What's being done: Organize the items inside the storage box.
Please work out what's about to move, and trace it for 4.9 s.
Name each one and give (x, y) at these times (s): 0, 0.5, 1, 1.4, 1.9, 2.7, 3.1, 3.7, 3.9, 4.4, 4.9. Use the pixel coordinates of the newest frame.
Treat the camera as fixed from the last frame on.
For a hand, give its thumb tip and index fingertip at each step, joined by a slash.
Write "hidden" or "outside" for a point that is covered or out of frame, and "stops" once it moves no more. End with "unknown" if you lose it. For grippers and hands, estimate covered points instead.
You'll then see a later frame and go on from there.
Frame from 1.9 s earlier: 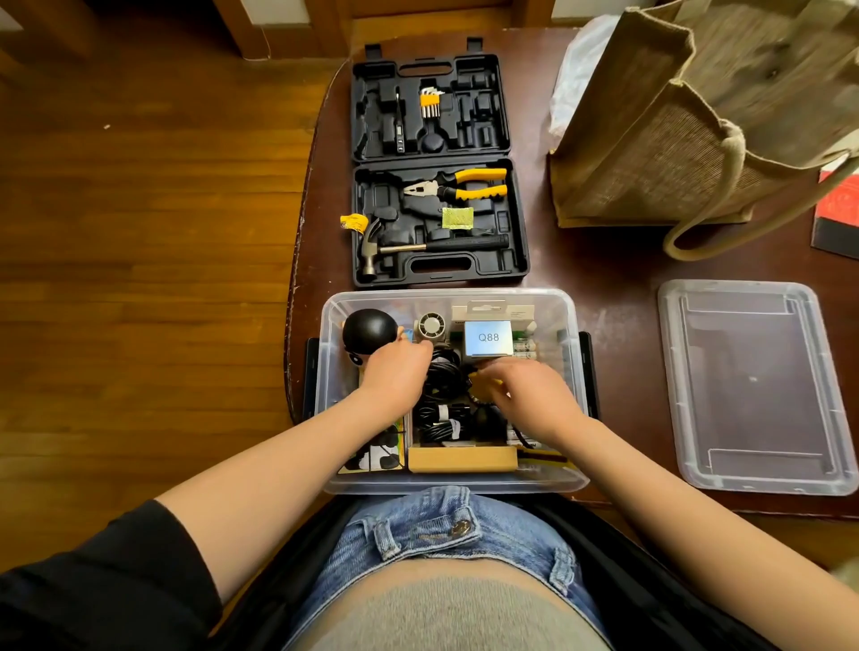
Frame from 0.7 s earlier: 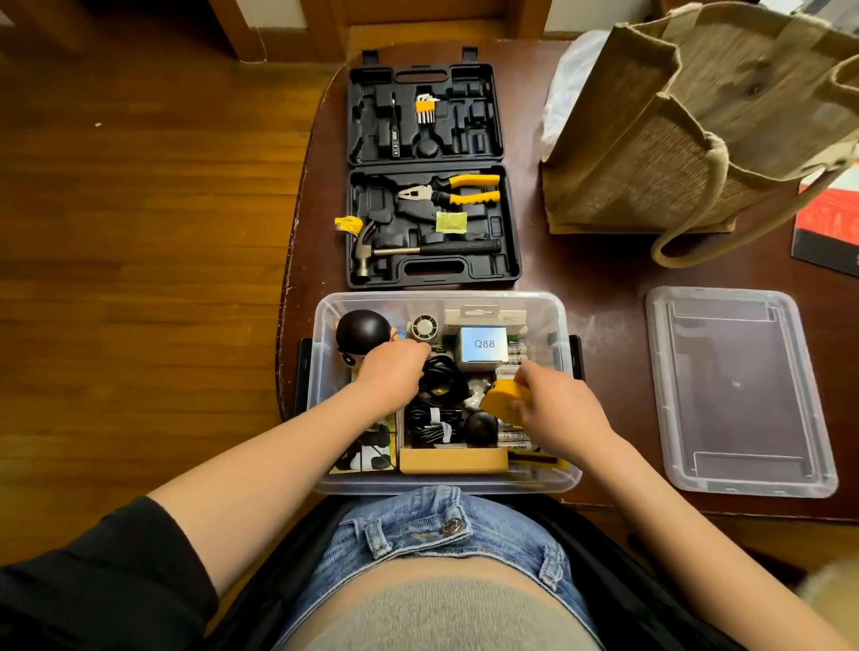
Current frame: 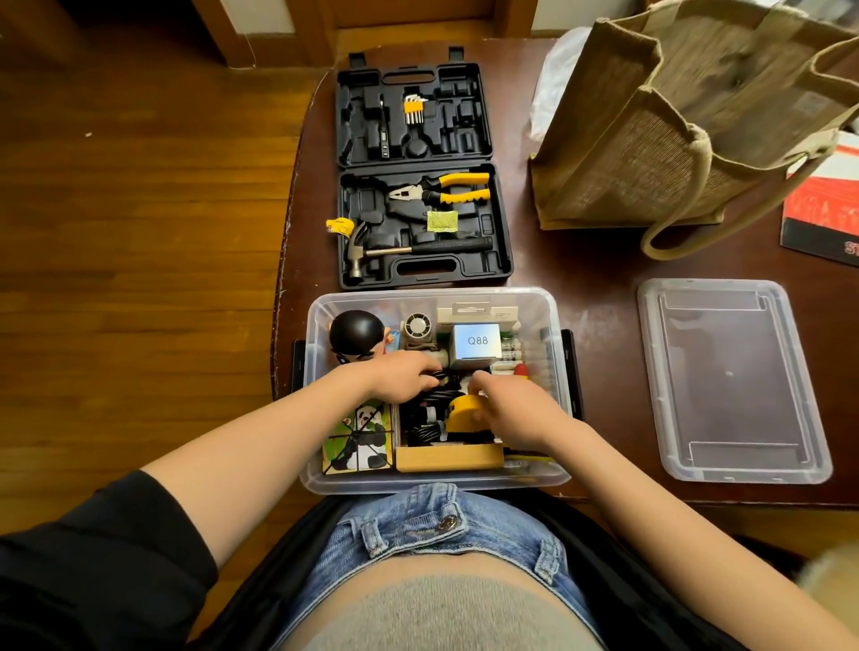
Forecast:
yellow tape measure: (468, 413) (460, 408) (502, 391) (502, 396) (483, 378) (446, 381) (440, 375) (478, 379) (500, 372) (487, 376) (484, 375)
round silver metal object: (471, 388) (471, 388) (471, 388) (471, 388) hidden hidden hidden (494, 410) (500, 420) stops
left hand: (436, 378)/(438, 371) (430, 394)/(446, 373) (426, 377)/(434, 351) (422, 371)/(409, 361) (457, 382)/(455, 359) (452, 384)/(446, 379) (445, 378)/(436, 375) (470, 385)/(467, 370) (478, 377)/(485, 374) (463, 381)/(480, 351) (462, 384)/(475, 351)
right hand: (476, 407)/(471, 391) (464, 402)/(461, 388) (509, 384)/(515, 376) (506, 385)/(513, 377) (493, 379)/(499, 374) (481, 393)/(479, 395) (471, 388)/(480, 385) (487, 411)/(511, 418) (493, 416)/(509, 417) (498, 408)/(502, 400) (500, 412)/(501, 409)

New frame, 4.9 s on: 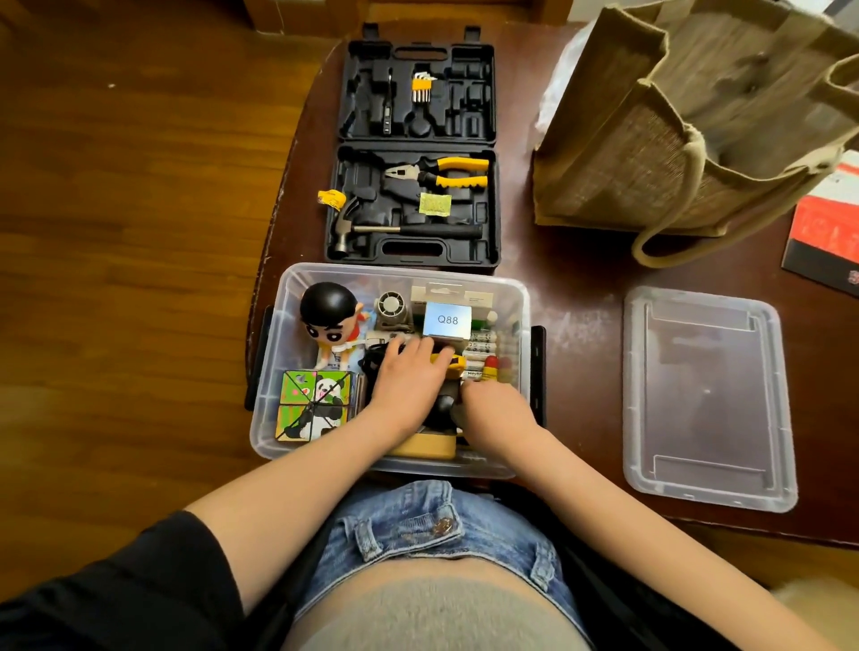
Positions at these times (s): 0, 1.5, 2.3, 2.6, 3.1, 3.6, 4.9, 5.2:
coiled black cable: (373, 362) (383, 370) (366, 370) (360, 368) (360, 367) (384, 379) (370, 372) (367, 371)
round silver metal object: (459, 413) (451, 394) (444, 396) (449, 382) stops
left hand: (428, 369)/(446, 338) (381, 361)/(397, 351) (405, 360)/(404, 341) (400, 363)/(403, 336) (407, 371)/(417, 348) (420, 380)/(439, 373) (413, 381)/(431, 380) (407, 398)/(399, 393)
right hand: (461, 401)/(465, 399) (464, 395)/(455, 374) (458, 387)/(451, 384) (462, 377)/(463, 381) (445, 384)/(449, 377) (467, 384)/(468, 378) (445, 392)/(464, 373) (489, 380)/(478, 370)

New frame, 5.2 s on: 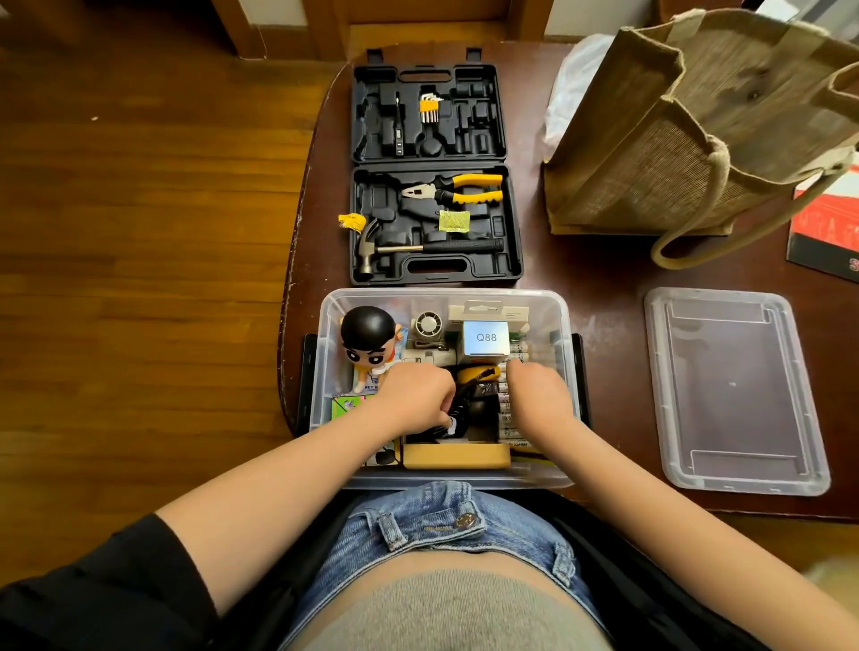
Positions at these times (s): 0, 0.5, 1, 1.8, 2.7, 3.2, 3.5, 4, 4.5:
coiled black cable: (456, 395) (452, 391) (453, 382) (451, 382) (439, 364) (444, 365) (442, 367) stops
left hand: (453, 414)/(443, 409) (444, 422)/(431, 404) (435, 415)/(430, 404) (440, 413)/(444, 411) (451, 425)/(449, 425) (461, 427)/(443, 415) (455, 431)/(441, 413) (452, 423)/(443, 411) (456, 431)/(441, 415)
right hand: (530, 390)/(516, 380) (517, 383)/(510, 368) (535, 381)/(536, 396) (480, 441)/(475, 426) (483, 434)/(485, 429) (479, 439)/(489, 425) (483, 434)/(485, 429) (493, 420)/(491, 422) (486, 429)/(494, 419)

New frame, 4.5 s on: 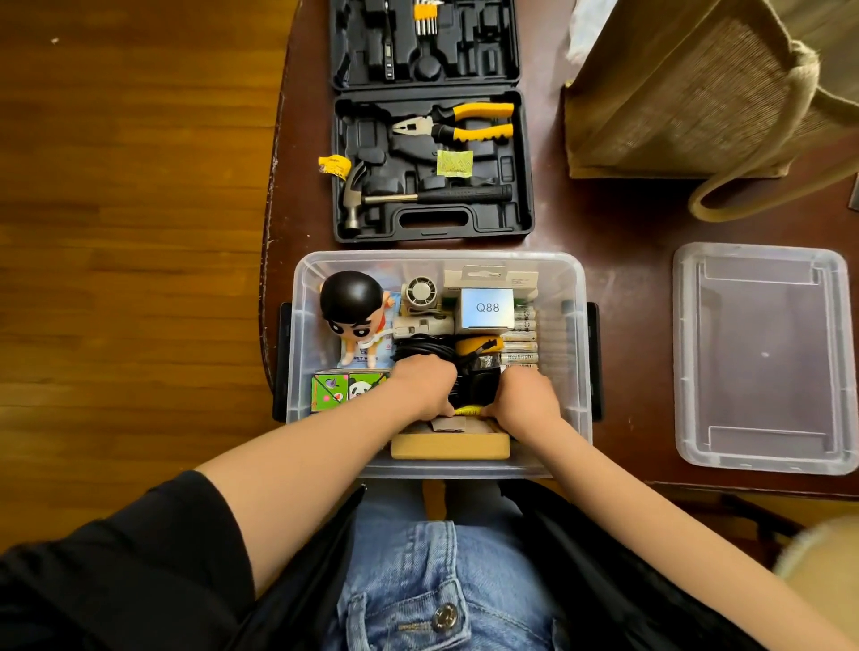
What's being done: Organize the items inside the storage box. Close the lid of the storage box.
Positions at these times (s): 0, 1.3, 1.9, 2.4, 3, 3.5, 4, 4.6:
yellow utility knife: hidden (536, 436) (511, 377) (516, 353) (515, 340) (522, 330) (521, 360) (521, 360)
left hand: (453, 406)/(438, 388) (433, 375)/(440, 379) (497, 383)/(501, 374) (515, 391)/(514, 403) (456, 372)/(466, 367) (419, 327)/(439, 326) (309, 316)/(291, 294) (305, 317)/(290, 293)
right hand: (486, 404)/(495, 392) (535, 402)/(538, 413) (518, 380)/(533, 382) (507, 360)/(504, 375) (533, 376)/(521, 377) (538, 370)/(524, 368) (565, 338)/(580, 327) (569, 337)/(583, 357)

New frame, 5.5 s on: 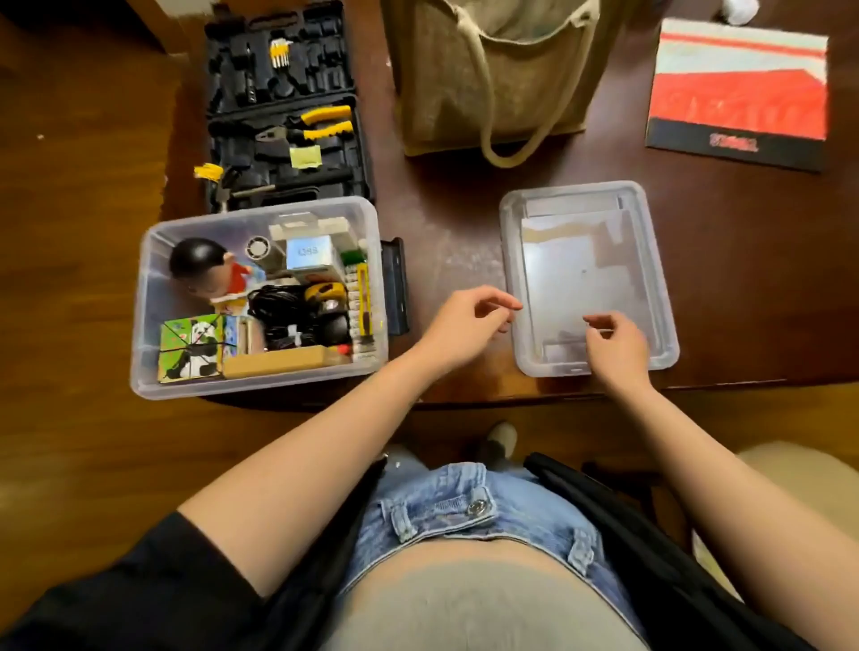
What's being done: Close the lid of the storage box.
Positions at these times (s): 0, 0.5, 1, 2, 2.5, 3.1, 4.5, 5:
clear plastic lid: (588, 278) (589, 281) (566, 294) (320, 268) (287, 295) (287, 305) (279, 302) (291, 306)
left hand: (499, 309)/(518, 309) (526, 352)/(520, 347) (515, 342)/(506, 354) (264, 312)/(264, 305) (125, 308)/(134, 330) (157, 317)/(142, 335) (147, 291)/(124, 273) (98, 298)/(145, 315)
right hand: (589, 328)/(583, 318) (661, 351)/(687, 338) (634, 343)/(630, 350) (442, 265)/(428, 268) (378, 241)/(367, 239) (366, 258)/(370, 248) (348, 267)/(380, 233) (429, 271)/(402, 293)

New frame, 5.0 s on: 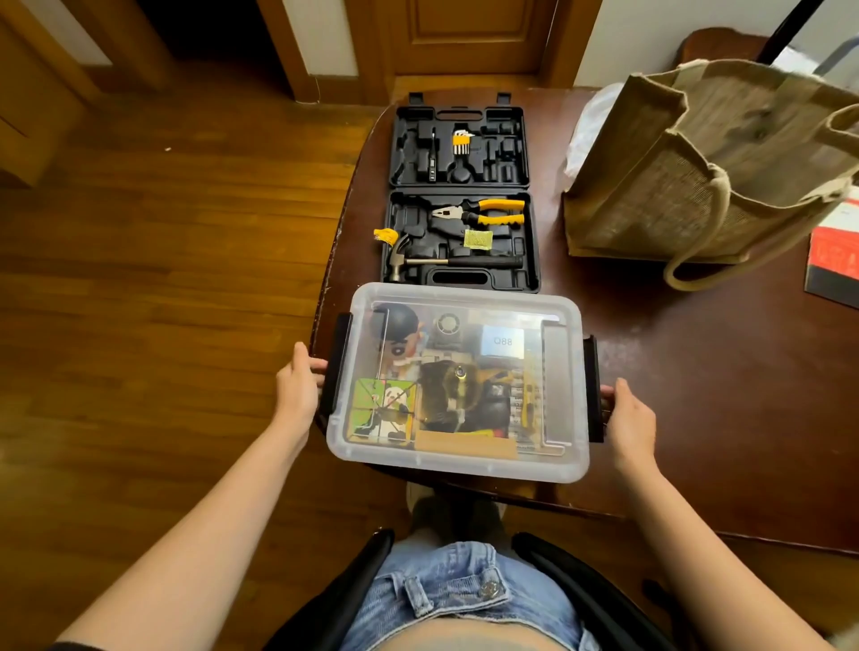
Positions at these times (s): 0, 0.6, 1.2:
left hand: (299, 344)/(329, 364) (325, 309)/(368, 321) (331, 305)/(373, 317)
right hand: (621, 381)/(590, 397) (598, 349)/(557, 374) (589, 339)/(557, 364)

